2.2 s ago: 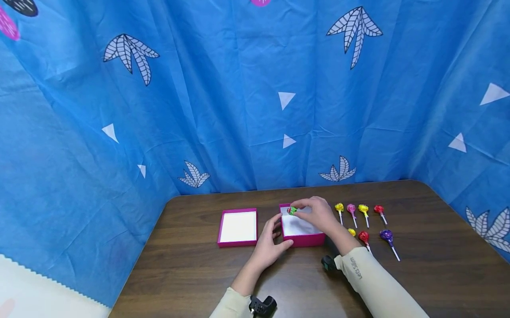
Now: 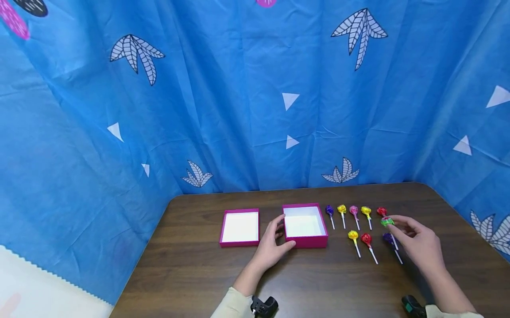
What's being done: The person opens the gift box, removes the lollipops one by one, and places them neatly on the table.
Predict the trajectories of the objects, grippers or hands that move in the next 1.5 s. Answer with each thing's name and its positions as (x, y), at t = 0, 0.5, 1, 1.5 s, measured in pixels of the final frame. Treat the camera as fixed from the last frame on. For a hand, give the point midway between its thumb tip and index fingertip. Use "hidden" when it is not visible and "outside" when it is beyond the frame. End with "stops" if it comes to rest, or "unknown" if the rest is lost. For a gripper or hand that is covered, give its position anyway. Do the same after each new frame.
green lollipop: (387, 222) (408, 233) (406, 237) (405, 238)
right hand: (392, 223) (415, 232) (412, 236) (411, 237)

